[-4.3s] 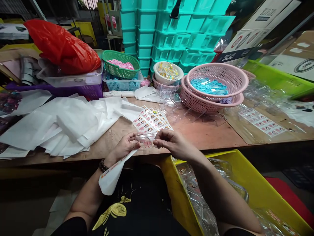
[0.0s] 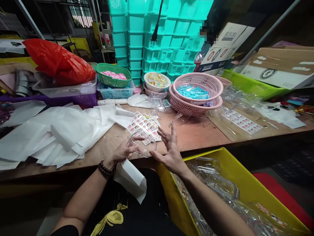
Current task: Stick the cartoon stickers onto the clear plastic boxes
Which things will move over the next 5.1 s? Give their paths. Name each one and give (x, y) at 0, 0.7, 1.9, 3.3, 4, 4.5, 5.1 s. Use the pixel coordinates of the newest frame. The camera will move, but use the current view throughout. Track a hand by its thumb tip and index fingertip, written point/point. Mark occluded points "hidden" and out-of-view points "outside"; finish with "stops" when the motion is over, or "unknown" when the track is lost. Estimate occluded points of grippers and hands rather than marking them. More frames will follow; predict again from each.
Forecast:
white sticker backing sheet: (132, 180) (136, 185) (134, 174) (144, 167) (143, 182) (118, 147) (105, 131)
clear plastic box: (141, 145) (143, 142) (139, 142) (212, 189) hidden hidden hidden
clear plastic box: hidden hidden hidden hidden hidden (164, 109) (146, 132)
left hand: (142, 146)/(145, 140) (136, 139)/(141, 143) (134, 140)/(139, 138) (144, 141)/(144, 139) (145, 156)/(144, 151) (110, 127)/(107, 130) (128, 123)/(138, 129)
right hand: (150, 150)/(171, 124) (149, 149)/(152, 128) (142, 141)/(146, 144) (204, 192)/(214, 183) (148, 158)/(148, 156) (165, 120)/(172, 112) (149, 137)/(163, 119)

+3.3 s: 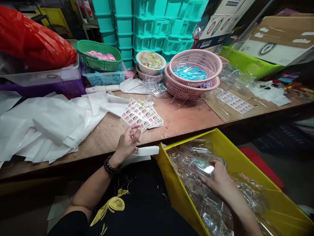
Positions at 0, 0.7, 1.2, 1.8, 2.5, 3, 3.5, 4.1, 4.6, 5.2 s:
white sticker backing sheet: (142, 154) (143, 171) (112, 137) (93, 121) stops
clear plastic box: hidden hidden (160, 92) (142, 119) (137, 132) (131, 131) (129, 130) (128, 130) (129, 131) (159, 136)
left hand: (140, 129)/(140, 127) (142, 144)/(141, 138) (101, 116)/(99, 120) (121, 110)/(133, 117) (125, 130)/(127, 123) (122, 130)/(124, 122) (120, 129)/(123, 123) (120, 130)/(122, 123) (126, 131)/(122, 123) (140, 143)/(135, 124)
right hand: (199, 170)/(208, 161) (145, 145)/(145, 143) (162, 104)/(169, 96) (145, 124)/(160, 102) (153, 133)/(155, 135) (132, 129)/(139, 130) (129, 128)/(137, 130) (128, 129)/(136, 131) (128, 127)/(136, 131) (157, 139)/(159, 127)

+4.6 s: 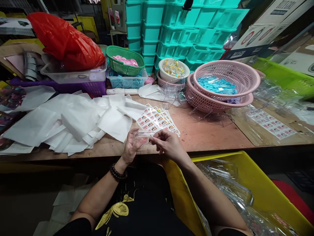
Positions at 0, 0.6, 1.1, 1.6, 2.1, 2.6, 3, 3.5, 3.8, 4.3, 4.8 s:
cartoon sticker sheet: hidden (158, 126) (158, 126) (158, 128) (153, 138) (143, 159) (143, 152) (139, 158) (141, 150) (142, 140) (139, 131)
clear plastic box: (144, 138) (174, 149) hidden hidden hidden hidden hidden hidden hidden hidden hidden
left hand: (142, 139)/(139, 129) (156, 154)/(152, 133) unknown
right hand: (147, 136)/(153, 140) (175, 154)/(177, 140) unknown

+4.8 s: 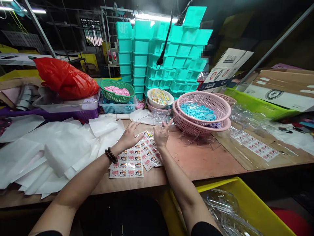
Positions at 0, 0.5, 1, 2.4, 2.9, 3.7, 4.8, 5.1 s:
cartoon sticker sheet: (127, 161) (127, 161) (127, 161) (127, 161) (126, 159) (129, 166) (131, 169) (131, 172)
clear plastic box: (158, 122) (142, 155) (134, 159) hidden hidden hidden hidden hidden
left hand: (144, 135)/(141, 122) (138, 149)/(141, 145) (124, 151)/(134, 151) (124, 150)/(114, 138) (128, 149)/(124, 142) (128, 153)/(128, 152) (127, 145)/(129, 148) (129, 148)/(127, 149)
right hand: (154, 128)/(171, 119) (158, 158)/(163, 150) (138, 159)/(144, 161) unknown

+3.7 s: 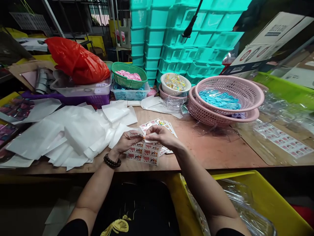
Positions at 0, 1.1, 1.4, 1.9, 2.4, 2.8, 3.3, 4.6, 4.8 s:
cartoon sticker sheet: (144, 150) (144, 154) (144, 156) (139, 149) stops
clear plastic box: hidden hidden hidden (175, 103) (160, 118) (148, 118) (139, 122) (113, 151) (116, 156)
left hand: (143, 139)/(142, 137) (141, 130)/(143, 134) (143, 134)/(140, 134) (141, 125)/(140, 120) (162, 131)/(155, 110) (147, 117)/(138, 116) unknown
right hand: (144, 139)/(148, 136) (145, 133)/(141, 134) (142, 144)/(137, 145) (184, 101)/(186, 89) (169, 121)/(162, 107) (149, 125)/(166, 106) (143, 126)/(149, 107) (129, 169)/(131, 165) (129, 171)/(130, 168)

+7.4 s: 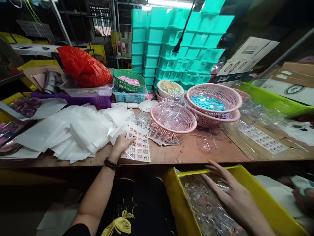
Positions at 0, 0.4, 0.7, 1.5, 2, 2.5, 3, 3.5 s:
cartoon sticker sheet: (137, 143) (134, 152) (140, 151) (142, 164) (133, 146) (136, 148) stops
clear plastic box: hidden hidden hidden hidden (133, 119) (134, 115) (131, 122) (138, 128)
left hand: (137, 138)/(132, 136) (129, 147)/(131, 146) (134, 150)/(123, 133) (140, 147)/(135, 149) (133, 133)/(129, 129) (128, 119)/(132, 123) (127, 121)/(128, 121) (136, 126)/(136, 125)
right hand: (193, 164)/(194, 150) (146, 141)/(145, 129) (147, 148)/(149, 144) (153, 148)/(149, 149) (139, 120)/(136, 107) (140, 114)/(153, 105) (141, 128)/(156, 114) (150, 134)/(162, 124)

